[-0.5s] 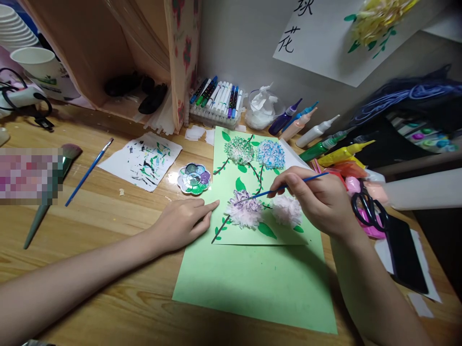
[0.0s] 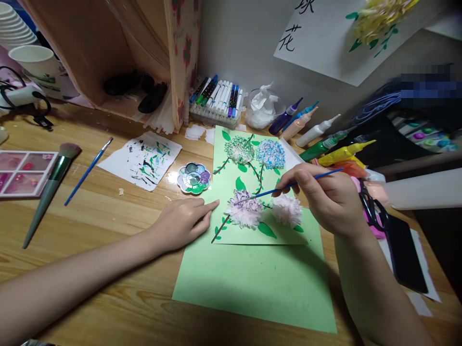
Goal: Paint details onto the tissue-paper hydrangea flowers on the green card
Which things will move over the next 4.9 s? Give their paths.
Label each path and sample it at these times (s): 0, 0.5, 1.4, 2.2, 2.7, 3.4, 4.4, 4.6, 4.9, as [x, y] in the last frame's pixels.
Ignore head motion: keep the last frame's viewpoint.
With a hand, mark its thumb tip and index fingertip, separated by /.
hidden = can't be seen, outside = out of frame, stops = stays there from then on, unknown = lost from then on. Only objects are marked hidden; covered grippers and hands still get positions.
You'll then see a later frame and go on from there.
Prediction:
thin blue paintbrush: [292, 185] [287, 186] [288, 183] [241, 190] [238, 192] [250, 184] [306, 203] stops
right hand: [290, 174]/[276, 192] [289, 175]/[274, 192] [293, 172]/[273, 187] [246, 194]/[232, 193] [242, 195]/[227, 194] [259, 186]/[242, 185] [316, 194]/[295, 210] stops

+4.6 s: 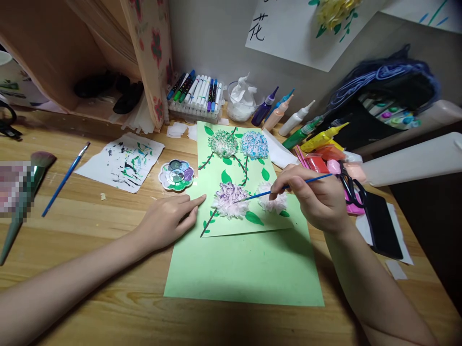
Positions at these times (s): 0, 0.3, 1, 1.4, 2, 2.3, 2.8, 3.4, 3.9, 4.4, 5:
thin blue paintbrush: [282, 188] [281, 189] [286, 189] [291, 187] [280, 183] [228, 178] [217, 173] [260, 165] [286, 186] [290, 183] [284, 187]
right hand: [289, 180]/[272, 196] [288, 181]/[272, 197] [293, 183]/[275, 198] [295, 179]/[277, 195] [290, 181]/[268, 187] [237, 180]/[221, 181] [222, 173]/[211, 177] [269, 159]/[255, 170] [291, 167]/[281, 191] [294, 164]/[282, 188] [288, 171]/[279, 193]

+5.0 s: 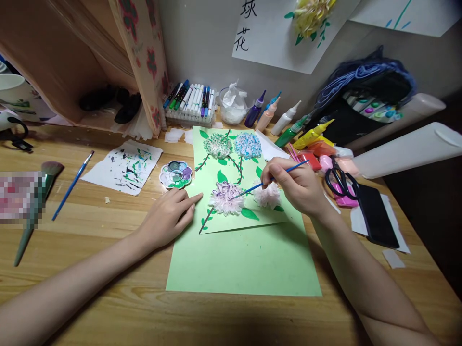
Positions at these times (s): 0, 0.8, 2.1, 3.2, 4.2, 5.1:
thin blue paintbrush: [270, 181] [272, 183] [223, 175] [277, 168] [289, 196] [287, 196]
right hand: [272, 165]/[267, 187] [273, 170]/[269, 190] [230, 176]/[219, 178] [285, 166]/[267, 168] [291, 192]/[277, 200] [294, 192]/[278, 201]

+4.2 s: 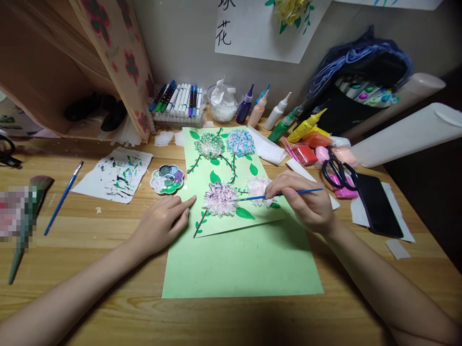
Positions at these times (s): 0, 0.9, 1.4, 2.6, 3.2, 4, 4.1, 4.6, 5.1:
thin blue paintbrush: [279, 195] [277, 195] [283, 194] [279, 210] [287, 206] [284, 197] [265, 190] [194, 185] [195, 185]
right hand: [281, 191]/[268, 199] [284, 191]/[269, 201] [288, 189]/[272, 199] [279, 211]/[263, 216] [285, 207]/[269, 212] [283, 196]/[266, 201] [263, 191]/[246, 194] [195, 189]/[189, 190] [194, 189]/[187, 189]

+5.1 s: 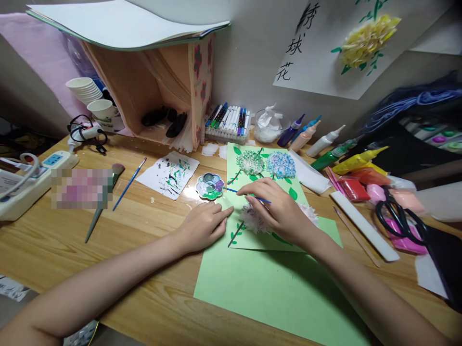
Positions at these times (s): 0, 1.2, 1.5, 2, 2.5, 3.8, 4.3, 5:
thin blue paintbrush: [246, 195] [340, 204] [331, 207] [330, 205] [322, 205] [326, 211] [318, 210] [327, 209]
right hand: [246, 199]/[238, 197] [347, 199]/[321, 209] [334, 200]/[313, 212] [329, 199]/[312, 211] [327, 200]/[311, 211] [329, 208]/[311, 216] [322, 209]/[306, 214] [327, 205]/[307, 212]

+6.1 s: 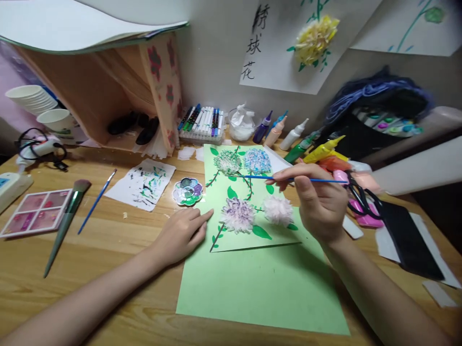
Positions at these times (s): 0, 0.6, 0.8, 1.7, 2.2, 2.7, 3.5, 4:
thin blue paintbrush: [290, 179] [292, 193] [290, 194] [294, 191] [291, 191] [293, 190] [230, 186] [229, 182]
right hand: [295, 178]/[276, 183] [301, 188]/[289, 193] [298, 189]/[287, 194] [304, 184]/[293, 190] [301, 183]/[292, 189] [304, 181]/[296, 188] [233, 186]/[223, 190] [232, 182]/[223, 185]

